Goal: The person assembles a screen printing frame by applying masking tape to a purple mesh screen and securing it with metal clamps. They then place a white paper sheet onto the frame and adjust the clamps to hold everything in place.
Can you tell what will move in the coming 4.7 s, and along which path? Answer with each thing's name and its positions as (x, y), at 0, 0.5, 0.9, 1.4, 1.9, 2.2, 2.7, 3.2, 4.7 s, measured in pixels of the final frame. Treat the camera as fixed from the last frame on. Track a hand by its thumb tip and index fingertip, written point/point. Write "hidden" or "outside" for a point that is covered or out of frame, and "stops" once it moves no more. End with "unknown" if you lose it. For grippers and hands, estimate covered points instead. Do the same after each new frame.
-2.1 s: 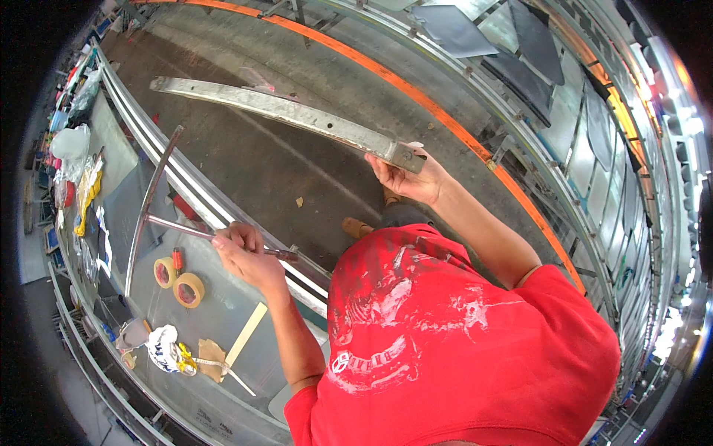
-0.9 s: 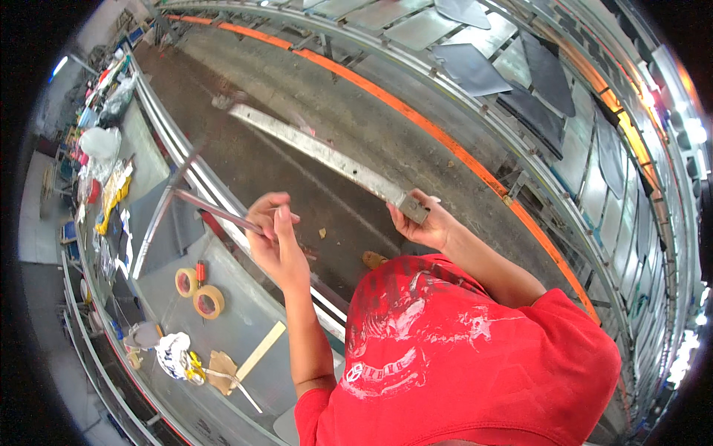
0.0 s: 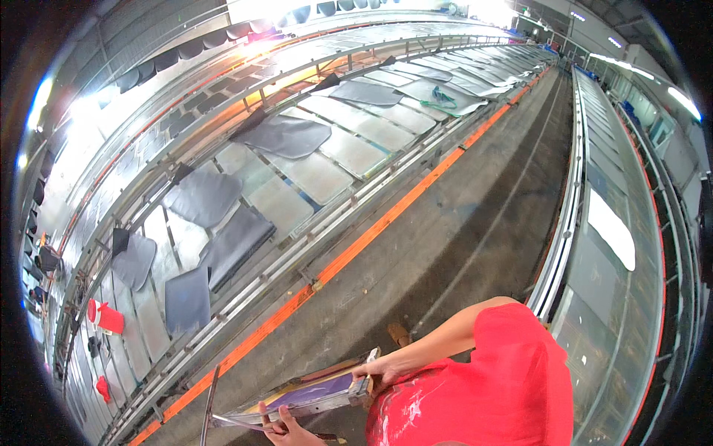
metal screen printing frame with purple mesh: (303, 398) (335, 370) (305, 396) (230, 404) (203, 353) (206, 337) (213, 342) (214, 344) (343, 428)
metal T-handle wrench: (228, 421) (284, 373) (294, 388) outside outside outside outside outside outside
left hand: (279, 409)/(285, 425) (328, 365)/(326, 373) (336, 385)/(328, 390) outside outside outside outside outside outside
right hand: (349, 380)/(354, 383) (383, 357)/(394, 361) (362, 391)/(373, 400) (298, 408)/(310, 424) (235, 378)/(245, 407) (234, 365)/(243, 396) (238, 360)/(246, 395) (240, 357)/(249, 395) (318, 283)/(321, 287)

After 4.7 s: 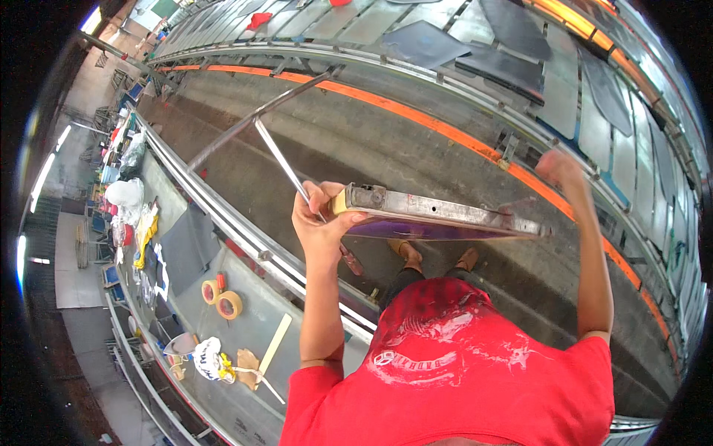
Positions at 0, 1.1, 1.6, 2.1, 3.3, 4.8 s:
metal screen printing frame with purple mesh: (435, 221) (416, 247) (418, 235) (433, 215) (445, 214) (448, 225)
metal T-handle wrench: (278, 156) (309, 193) (362, 180) (324, 243) (363, 268) (296, 169)
left hand: (363, 212)/(316, 206) (397, 246)/(352, 242) (407, 223)/(384, 231) (340, 285)/(355, 307) (398, 302)/(379, 323) (361, 222)/(347, 224)
right hand: (550, 158)/(541, 164) (410, 242)/(412, 217) (432, 231)/(439, 206) (463, 208)/(472, 187) (468, 219)/(478, 194) (436, 227)/(445, 183)

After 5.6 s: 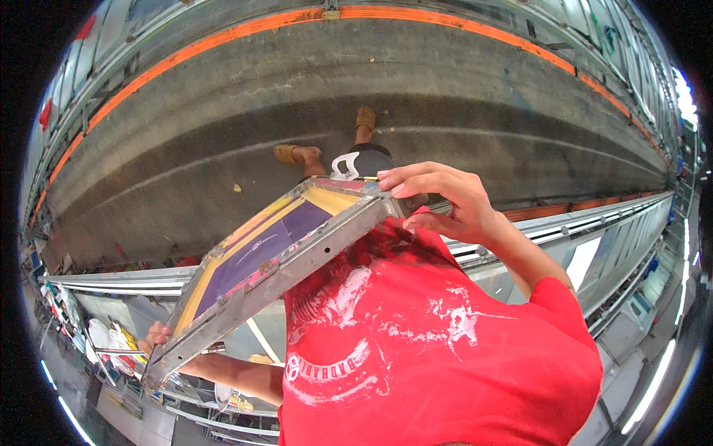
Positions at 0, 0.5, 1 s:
metal T-handle wrench: (114, 351) (126, 348) (131, 348)
left hand: (150, 353)/(160, 342) (163, 375)/(167, 340) (165, 354)/(166, 340)
right hand: (408, 229)/(398, 193) (399, 228)/(389, 196) (396, 236)/(386, 202)

